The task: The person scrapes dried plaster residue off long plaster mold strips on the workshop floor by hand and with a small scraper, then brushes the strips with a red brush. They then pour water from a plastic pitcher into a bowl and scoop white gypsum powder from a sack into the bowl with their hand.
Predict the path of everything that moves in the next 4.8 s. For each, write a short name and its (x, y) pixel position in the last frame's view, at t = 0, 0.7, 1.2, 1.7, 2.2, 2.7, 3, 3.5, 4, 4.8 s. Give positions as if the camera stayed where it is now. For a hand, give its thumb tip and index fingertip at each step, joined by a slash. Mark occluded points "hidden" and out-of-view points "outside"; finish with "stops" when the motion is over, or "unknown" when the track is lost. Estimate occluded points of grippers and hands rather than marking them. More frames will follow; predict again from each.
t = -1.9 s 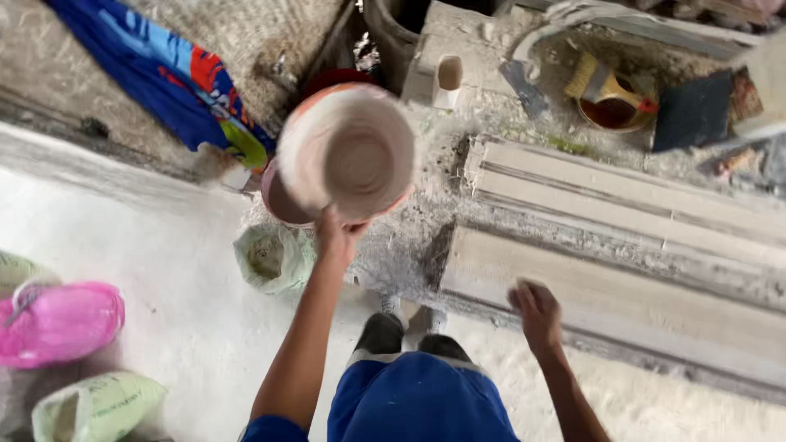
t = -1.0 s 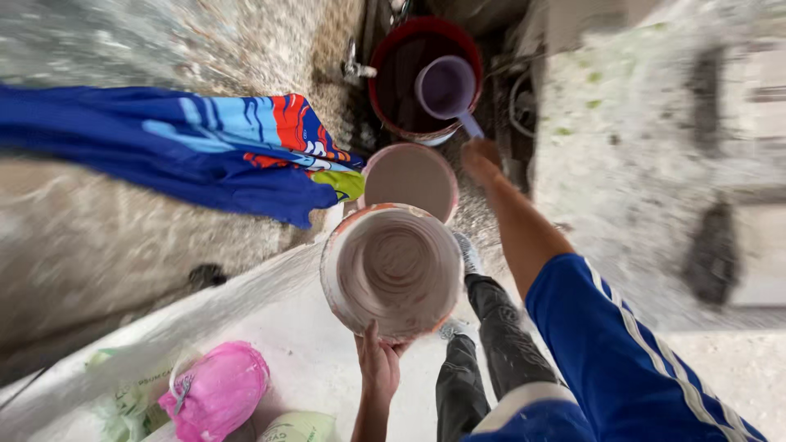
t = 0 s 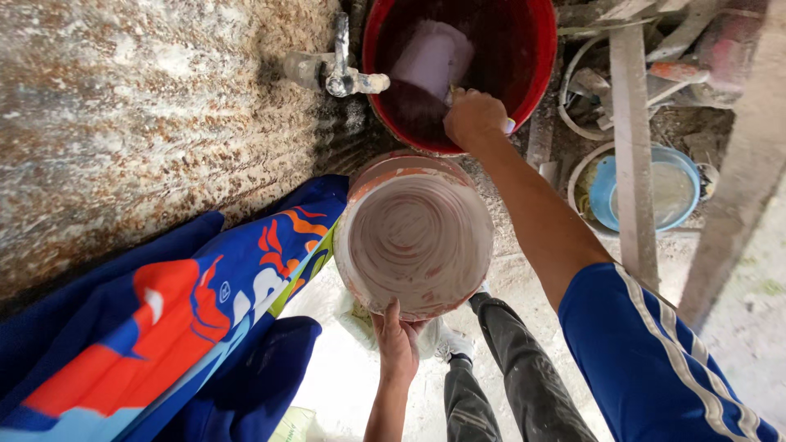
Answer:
plaster-coated orange bowl: (414, 243) (405, 218) (387, 245) (382, 271) (381, 271) (383, 298) (385, 303) (383, 287) (380, 266) (377, 271)
purple plastic pitcher: (434, 61) (433, 83) (423, 180) (406, 241) (428, 237) (473, 41) (450, 60) (473, 64) (448, 189) (436, 214)
left hand: (394, 302)/(377, 282) (388, 268)/(370, 250) (380, 278)/(360, 267) (390, 307)/(372, 289) (386, 312)/(368, 298) (378, 352)/(366, 333) (378, 358)/(367, 338) (379, 330)/(369, 316) (382, 301)/(366, 295) (379, 303)/(363, 291)
right hand: (453, 112)/(464, 98) (464, 98)/(493, 98) (459, 196)/(494, 183) (447, 262)/(462, 254) (457, 268)/(464, 249) (484, 109)/(503, 51) (453, 116)/(466, 101) (493, 119)/(502, 138) (487, 250)/(511, 233) (464, 293)/(475, 273)

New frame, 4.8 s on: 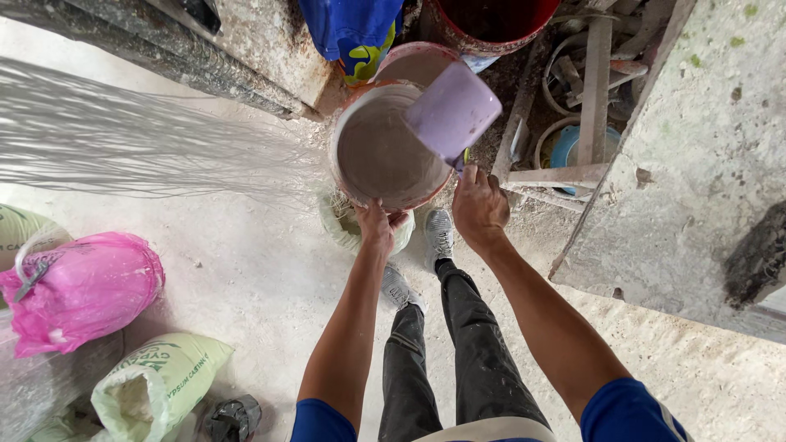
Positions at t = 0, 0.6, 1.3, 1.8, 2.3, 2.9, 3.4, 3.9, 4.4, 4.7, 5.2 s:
plaster-coated orange bowl: (389, 149) (389, 151) (383, 157) (345, 275) (186, 364) (149, 317) (134, 329) stops
purple plastic pitcher: (452, 110) (491, 33) outside outside hidden hidden hidden hidden hidden hidden hidden
left hand: (375, 191)/(357, 189) (373, 200)/(358, 199) (363, 209)/(352, 215) (332, 287)/(327, 288) (218, 368)/(218, 373) (199, 320)/(203, 320) outside/(164, 419) (142, 432)/outside outside outside outside
right hand: (460, 176)/(471, 166) (480, 91)/(492, 82) (391, 108)/(401, 100) (395, 213)/(416, 206) (236, 294)/(256, 279) (169, 280)/(179, 263) (92, 367)/(115, 352) (148, 323)/(153, 309) (246, 349)/(254, 337) (220, 340)/(228, 326) outside/(120, 408)

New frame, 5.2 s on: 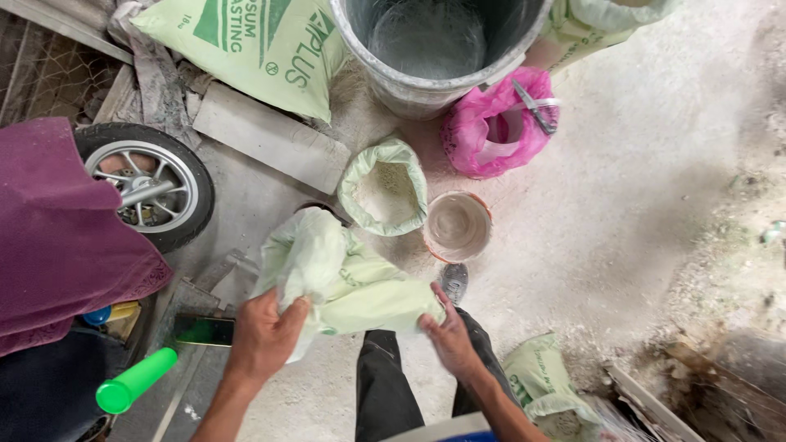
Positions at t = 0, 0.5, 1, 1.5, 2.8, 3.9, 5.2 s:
light green sack with clear liner: (338, 280) (425, 228) (421, 200) (392, 186) (367, 167) (315, 123) (412, 302)
left hand: (307, 298)/(307, 288) (431, 255)/(430, 249) (429, 210)/(419, 215) (413, 224)/(383, 183) (391, 179)/(386, 181) (334, 242)/(334, 237) (437, 374)/(447, 370)
right hand: (424, 313)/(429, 285) (536, 241)/(519, 259) (515, 201)/(503, 222) (465, 211)/(464, 227) (408, 230)/(410, 229) (395, 157)/(400, 160) (400, 239)/(424, 205)

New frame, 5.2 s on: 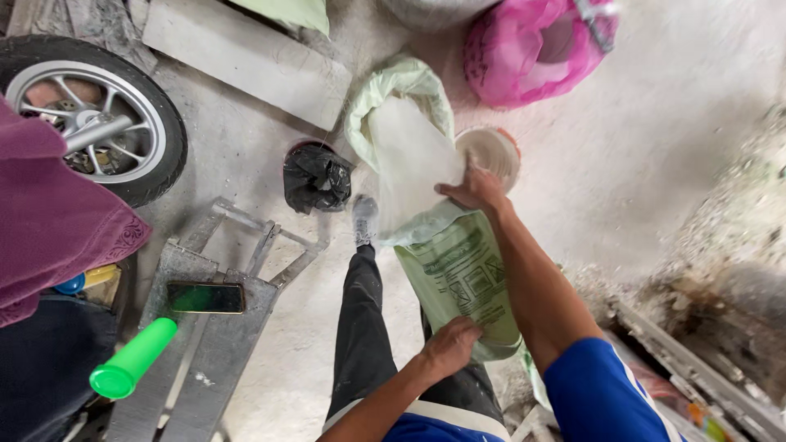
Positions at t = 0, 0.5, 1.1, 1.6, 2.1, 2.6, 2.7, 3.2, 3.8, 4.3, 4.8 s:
light green sack with clear liner: (452, 264) (399, 279) (412, 245) (413, 232) (411, 224) (412, 233) (413, 239) (408, 233) (415, 225) (416, 226) (414, 236)
left hand: (474, 336)/(485, 331) (380, 182)/(367, 174) (400, 182)/(404, 192) (400, 205)/(383, 192) (394, 158)/(397, 179) (413, 174)/(387, 161) (408, 162)/(383, 161) (387, 165)/(382, 169) (391, 156)/(393, 158) (405, 164)/(373, 158) (398, 189)/(403, 185)
right hand: (431, 188)/(457, 146) (403, 247)/(407, 252) (402, 137)/(410, 141) (450, 130)/(458, 110) (450, 122)/(429, 129) (429, 155)/(433, 148) (403, 181)/(404, 163) (422, 140)/(425, 145) (430, 128)/(447, 113) (424, 141)/(430, 125) (460, 171)/(460, 173)

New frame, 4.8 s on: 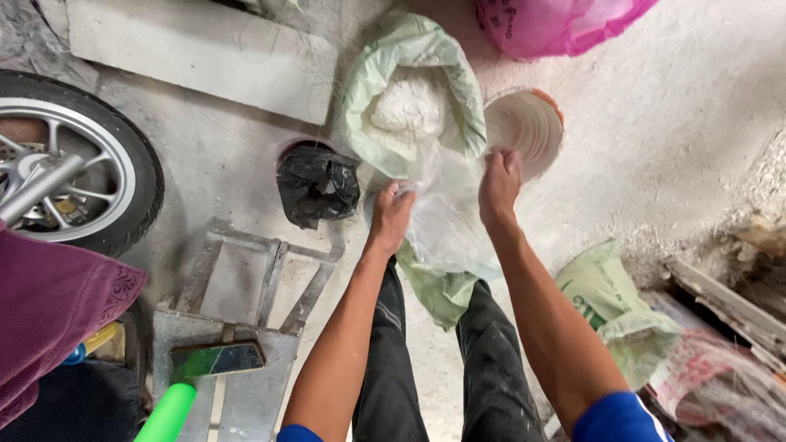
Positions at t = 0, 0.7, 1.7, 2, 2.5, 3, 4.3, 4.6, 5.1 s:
light green sack with clear liner: (445, 239) (395, 266) outside outside outside hidden hidden hidden hidden
left hand: (418, 185)/(422, 178) (406, 291)/(395, 264) outside outside outside outside (454, 425)/(436, 381) (418, 349)/(392, 313) (345, 133)/(312, 122)
right hand: (492, 149)/(491, 148) (430, 268)/(437, 239) outside outside outside outside (541, 421)/(582, 395) (503, 318)/(518, 289) (480, 99)/(479, 88)

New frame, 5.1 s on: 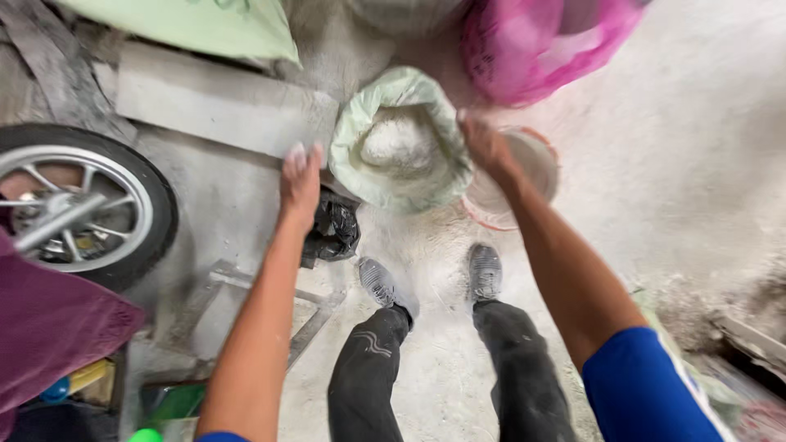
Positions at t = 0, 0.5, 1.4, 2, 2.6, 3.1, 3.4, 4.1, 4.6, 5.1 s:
light green sack of gypsum powder: (400, 140) (394, 136) (402, 122) (403, 118) (395, 116) (396, 118) (402, 114) (404, 112) (401, 112) (398, 117)
left hand: (322, 138)/(300, 137) (344, 137)/(303, 131) (384, 185)/(373, 175) (403, 180)/(384, 169) (424, 186)/(409, 179) (418, 186)/(404, 176) (425, 183)/(406, 174) (432, 181)/(411, 165) (437, 173)/(415, 165) (431, 180)/(407, 171)
right hand: (452, 109)/(451, 99) (426, 84)/(444, 70) (388, 170)/(378, 158) (400, 127)/(388, 144) (532, 132)/(517, 121) (535, 158)/(529, 164) (482, 128)/(483, 127) (419, 141)/(412, 147) (464, 106)/(446, 113) (526, 144)/(510, 152)

